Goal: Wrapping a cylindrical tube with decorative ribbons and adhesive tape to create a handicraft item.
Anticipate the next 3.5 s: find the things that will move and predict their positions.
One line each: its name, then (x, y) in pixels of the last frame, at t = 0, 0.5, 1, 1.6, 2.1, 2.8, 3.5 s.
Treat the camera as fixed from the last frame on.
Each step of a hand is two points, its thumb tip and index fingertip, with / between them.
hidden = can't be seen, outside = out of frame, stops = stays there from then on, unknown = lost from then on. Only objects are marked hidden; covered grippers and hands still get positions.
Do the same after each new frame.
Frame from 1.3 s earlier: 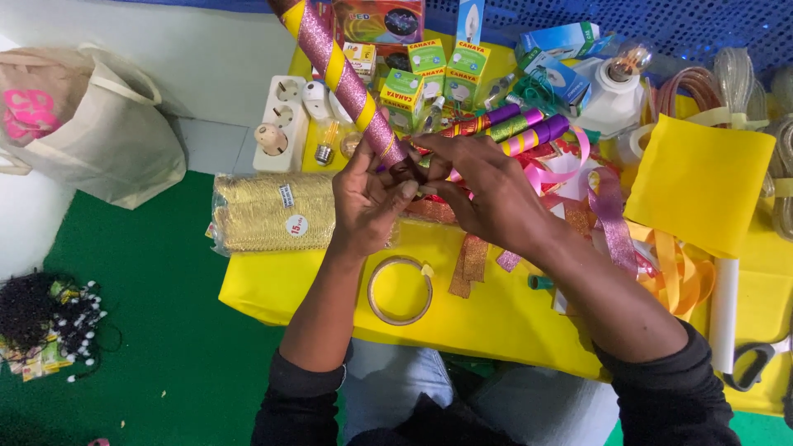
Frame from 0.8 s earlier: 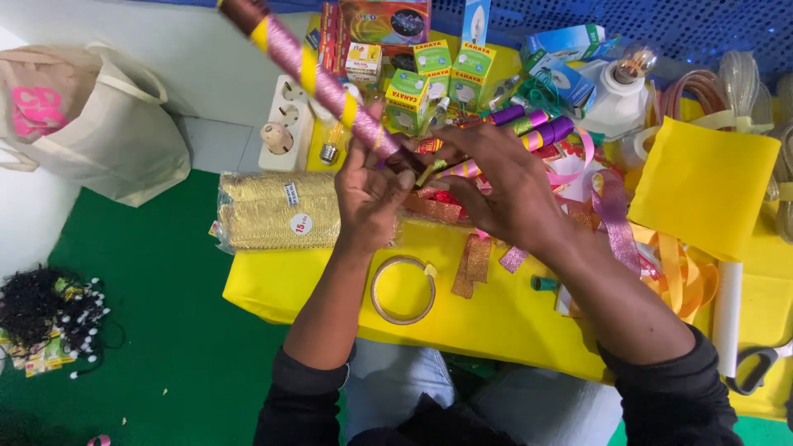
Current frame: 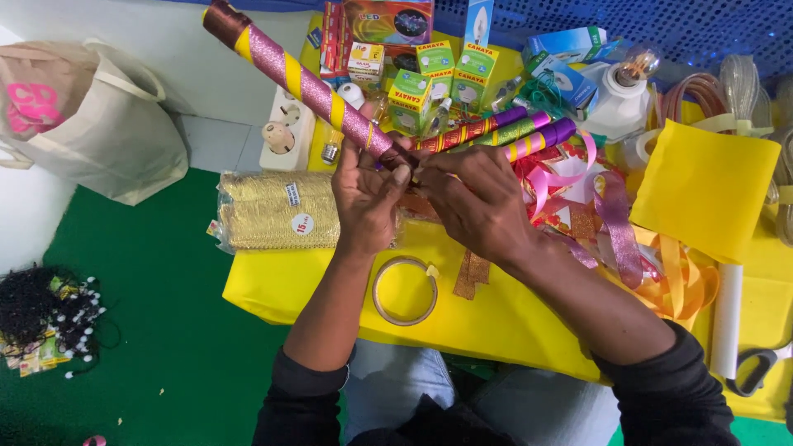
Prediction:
pink and yellow ribbon-wrapped tube: (310, 89) (311, 93) (312, 95) (316, 100) (333, 108) (325, 122) (322, 128)
left hand: (411, 173)/(369, 112) (404, 173)/(368, 113) (403, 174)/(366, 114) (409, 176)/(371, 113) (412, 169)/(380, 111) (415, 171)/(389, 124) (419, 170)/(387, 125)
right hand: (429, 183)/(420, 178) (437, 174)/(439, 156) (425, 189)/(427, 172) (424, 186)/(424, 169) (435, 175)/(434, 153) stops

